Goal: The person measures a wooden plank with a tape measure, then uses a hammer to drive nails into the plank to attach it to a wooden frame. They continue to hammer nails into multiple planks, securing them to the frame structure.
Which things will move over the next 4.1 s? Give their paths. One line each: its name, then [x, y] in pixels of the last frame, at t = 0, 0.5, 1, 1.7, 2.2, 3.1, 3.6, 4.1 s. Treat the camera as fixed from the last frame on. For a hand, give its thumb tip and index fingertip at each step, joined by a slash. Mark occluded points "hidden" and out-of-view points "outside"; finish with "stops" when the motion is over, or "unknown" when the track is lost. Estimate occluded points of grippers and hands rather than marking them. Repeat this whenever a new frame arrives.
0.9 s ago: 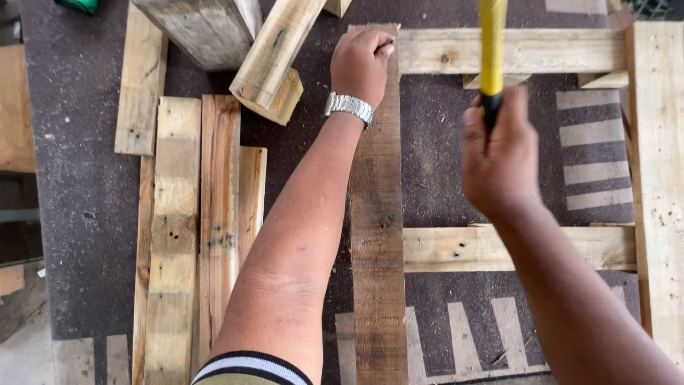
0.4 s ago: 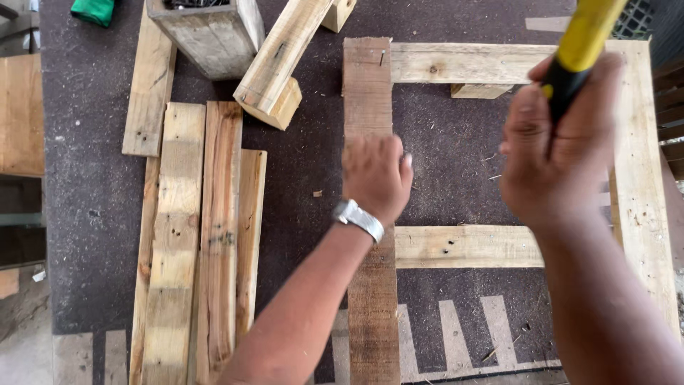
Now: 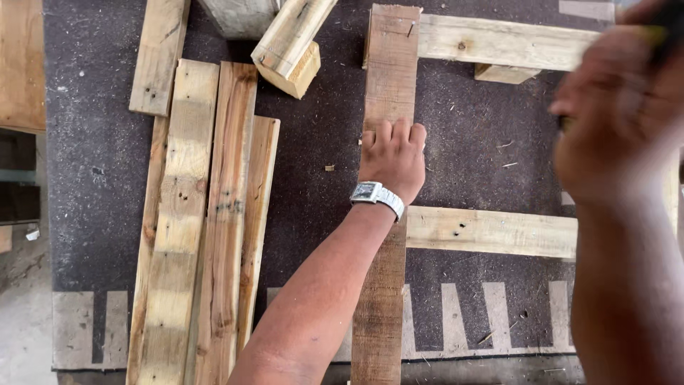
yellow-handled claw hammer: [657, 37] [607, 58] [433, 55] [524, 171] [463, 280] [436, 257] [498, 204] outside
metal nail: hidden hidden hidden [386, 185] [403, 202] [389, 196] hidden hidden
left hand: [414, 147]/[415, 137] [416, 148]/[414, 139] [413, 147]/[410, 139] [381, 189]/[389, 186] [403, 202]/[404, 199] [399, 297]/[341, 240] [400, 304]/[359, 266] [399, 310]/[371, 288]
right hand: [520, 69]/[512, 82] [501, 79]/[491, 98] [482, 87]/[488, 102] [510, 237]/[514, 248] [468, 338]/[471, 342] [452, 308]/[462, 317] [519, 286]/[518, 283] [570, 347]/[543, 329]

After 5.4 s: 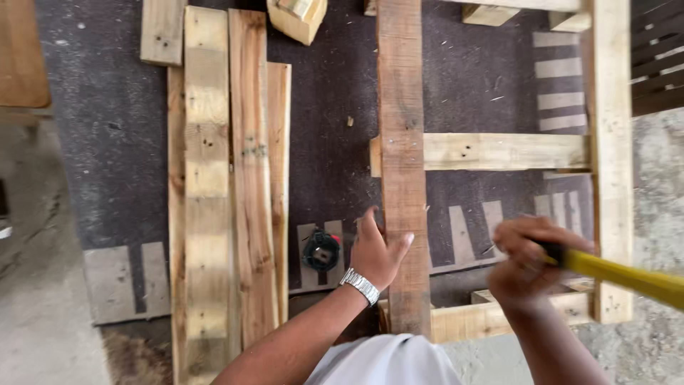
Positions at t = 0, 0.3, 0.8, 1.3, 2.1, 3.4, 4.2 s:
yellow-handled claw hammer: [620, 275] [436, 188] [422, 204] [424, 202] [422, 196] [453, 328] [430, 332]
handful of metal nails: hidden hidden hidden hidden outside [388, 318] outside
left hand: [408, 229]/[374, 205] outside unknown
right hand: [505, 223]/[507, 214] [440, 227]/[449, 230] [425, 235]/[433, 234] [423, 230]/[430, 230] [423, 227]/[427, 229] [464, 375]/[467, 378] [458, 371]/[460, 365]

